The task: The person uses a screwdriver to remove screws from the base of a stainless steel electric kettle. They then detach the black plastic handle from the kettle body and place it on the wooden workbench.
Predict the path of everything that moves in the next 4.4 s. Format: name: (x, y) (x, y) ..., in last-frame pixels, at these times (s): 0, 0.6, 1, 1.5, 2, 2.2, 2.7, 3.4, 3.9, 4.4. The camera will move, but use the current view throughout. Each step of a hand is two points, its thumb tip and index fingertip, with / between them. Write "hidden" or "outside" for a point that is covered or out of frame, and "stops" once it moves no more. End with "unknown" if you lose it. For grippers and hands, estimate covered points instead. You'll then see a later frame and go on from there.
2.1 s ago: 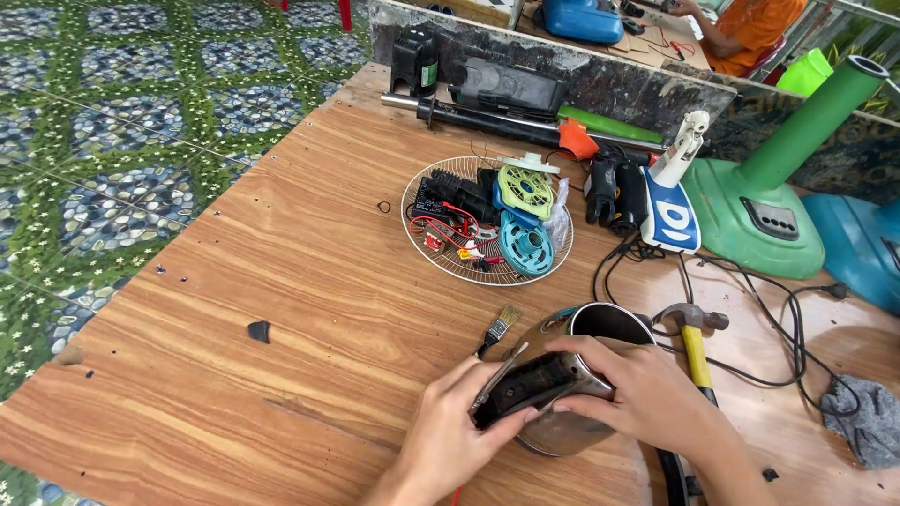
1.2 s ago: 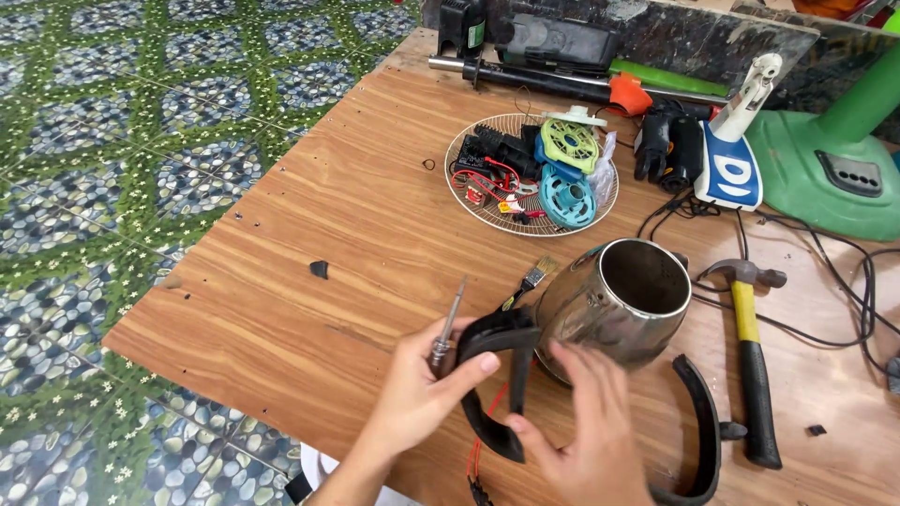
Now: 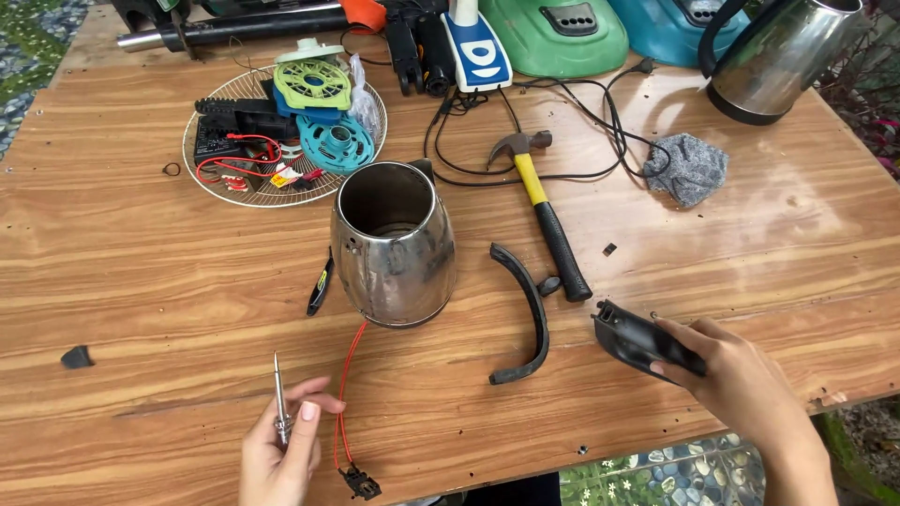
black plastic D-shaped kettle handle: (644, 344) (628, 350) (624, 352) (619, 350) (627, 346) (692, 332) (690, 280) (689, 298) stops
thin clear-handled screwdriver: (280, 403) (283, 405) (302, 409) (315, 409) (313, 415) (307, 418) (299, 438) (267, 332) (271, 328) (257, 354)
left hand: (310, 406)/(324, 381) (314, 407)/(325, 381) (336, 411)/(343, 384) (349, 411)/(357, 386) (347, 417)/(356, 390) (342, 418)/(352, 394) (332, 439)/(339, 414) (270, 355)/(263, 344) (272, 364)/(260, 324) (361, 369)/(336, 329)
right hand: (657, 371)/(654, 318) (646, 378)/(646, 326) (636, 389)/(634, 323) (624, 364)/(626, 338) (632, 359)/(629, 324) (700, 335)/(704, 312) (706, 244)/(727, 227) (476, 314)/(479, 307) (378, 271)/(379, 220) (379, 273)/(393, 238)

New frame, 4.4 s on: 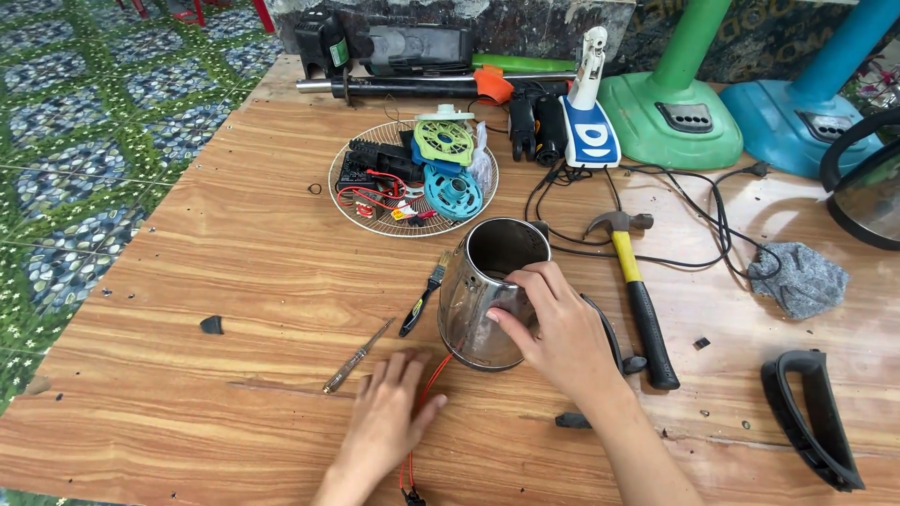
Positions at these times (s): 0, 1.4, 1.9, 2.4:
stainless steel kettle body with red wires: (492, 295) (517, 326) (487, 316) (501, 323)
right hand: (494, 313)/(511, 285) (553, 248)/(551, 266) (540, 259)/(535, 255) (515, 417)/(553, 340)

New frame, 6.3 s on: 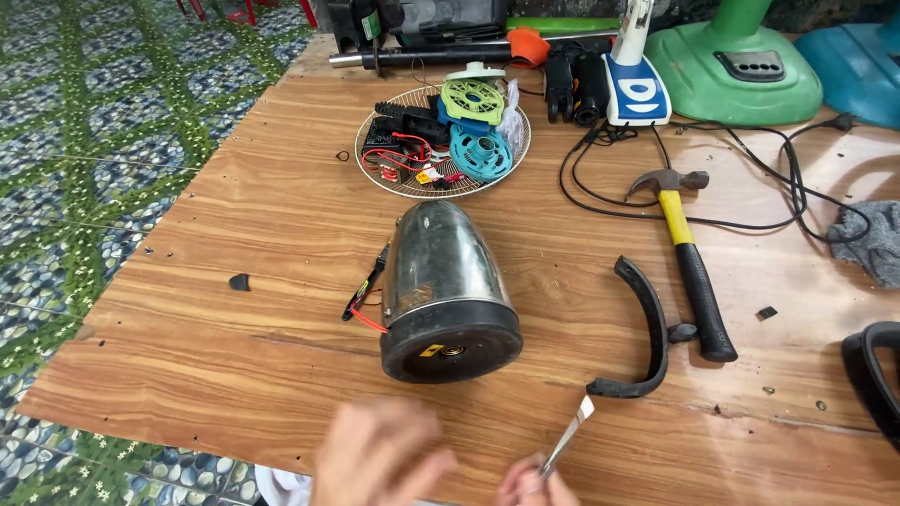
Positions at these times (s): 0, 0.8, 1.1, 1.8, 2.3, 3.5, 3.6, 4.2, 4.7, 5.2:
stainless steel kettle body with red wires: (446, 292) (522, 266) (551, 266) (555, 263) (545, 257) (526, 254) (527, 256) (525, 269) stops
thin clear-handled screwdriver: (561, 443) (616, 388) (583, 405) (579, 394) (588, 383) (598, 356) (599, 355) (601, 355) (598, 357) (599, 348)
left hand: (457, 459)/(434, 427) (573, 324)/(580, 283) (586, 310)/(596, 280) (593, 288)/(602, 283) (590, 285)/(599, 281) (588, 275)/(594, 268) (591, 275)/(597, 267) (593, 279)/(599, 271) (589, 276)/(594, 269) (596, 269)/(601, 267)
right hand: (522, 472)/(509, 489) (630, 428)/(610, 411) (596, 440)/(588, 419) (588, 427)/(583, 407) (595, 412)/(608, 414) (603, 386)/(624, 410) (606, 382)/(628, 417) (607, 374)/(628, 419) (595, 381)/(616, 405) (612, 365)/(603, 395)

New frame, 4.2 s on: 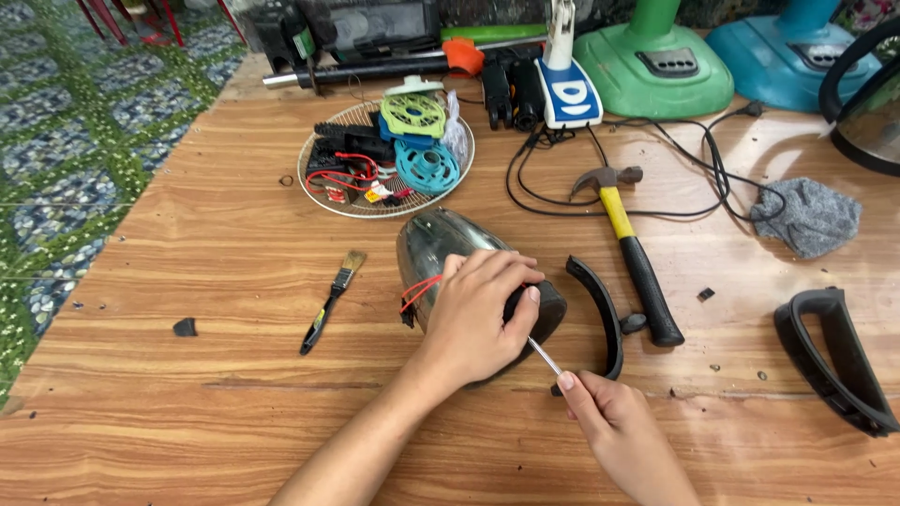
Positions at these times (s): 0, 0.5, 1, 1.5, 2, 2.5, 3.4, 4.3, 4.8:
thin clear-handled screwdriver: (553, 364) (555, 366) (554, 359) (554, 355) (554, 357) (564, 364) (558, 346) (568, 398) (562, 404)
right hand: (562, 379)/(587, 421) (554, 386)/(576, 408) (566, 370)/(561, 400) (558, 372)/(567, 404) (565, 369)/(542, 387) (560, 370)/(567, 368) (559, 359)/(567, 376) (546, 345)/(532, 371) (530, 353)/(539, 374)

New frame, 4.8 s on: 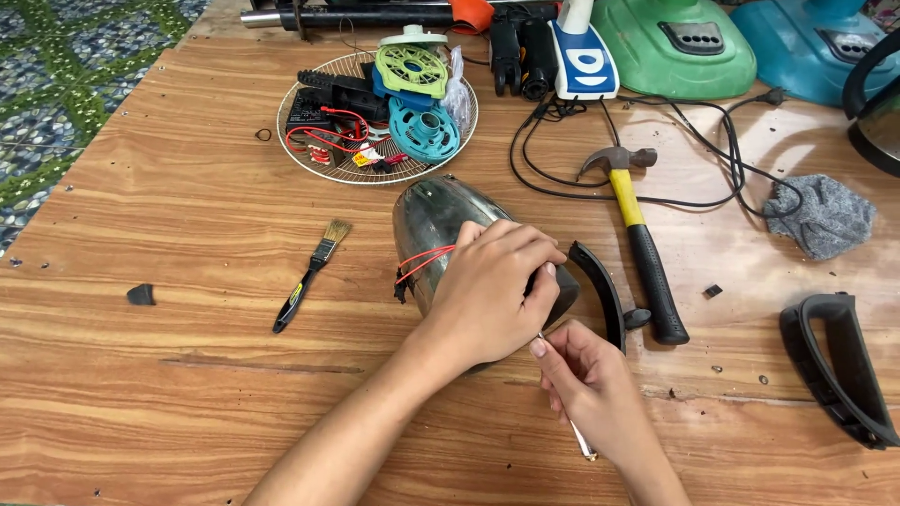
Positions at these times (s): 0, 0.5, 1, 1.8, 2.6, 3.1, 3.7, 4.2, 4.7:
thin clear-handled screwdriver: (567, 405) (570, 390) (567, 388) (577, 392) (559, 348) (564, 351) (571, 377) (577, 388) (580, 389)
right hand: (534, 347)/(543, 370) (550, 340)/(526, 361) (544, 346)/(523, 358) (551, 334)/(522, 355) (547, 341)/(557, 356) (562, 344)/(555, 373) (539, 340)/(556, 359) (554, 333)/(527, 356) (555, 330)/(533, 358)

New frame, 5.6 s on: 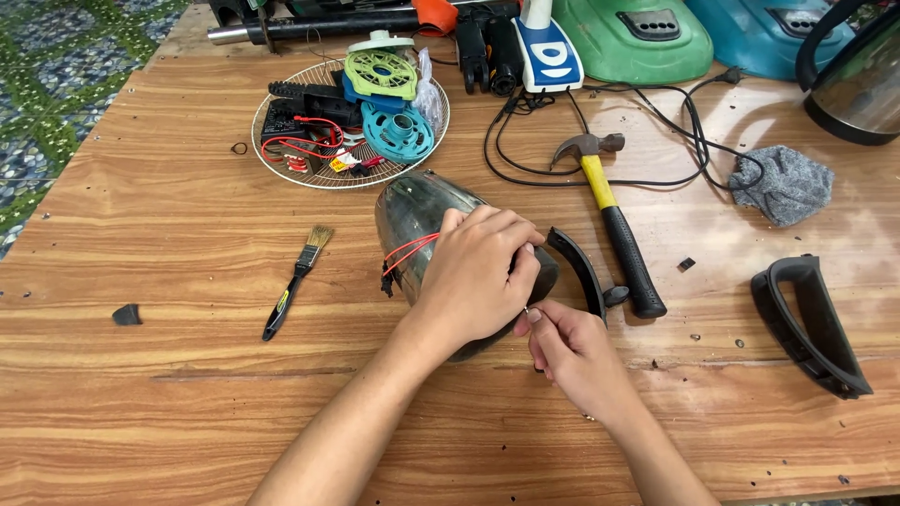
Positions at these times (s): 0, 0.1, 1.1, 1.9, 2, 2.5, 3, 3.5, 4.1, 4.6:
thin clear-handled screwdriver: (554, 361) (555, 361) (531, 312) (534, 304) (533, 304) (536, 302) (538, 300) (533, 302) (535, 312) (534, 311)
right hand: (532, 313)/(517, 339) (529, 313)/(516, 342) (535, 318)/(533, 327) (534, 305)/(549, 321) (533, 303)/(544, 315) (525, 298)/(534, 292) (536, 298)/(549, 316) (527, 304)/(544, 306) (523, 315)/(520, 326) (537, 313)/(516, 332)

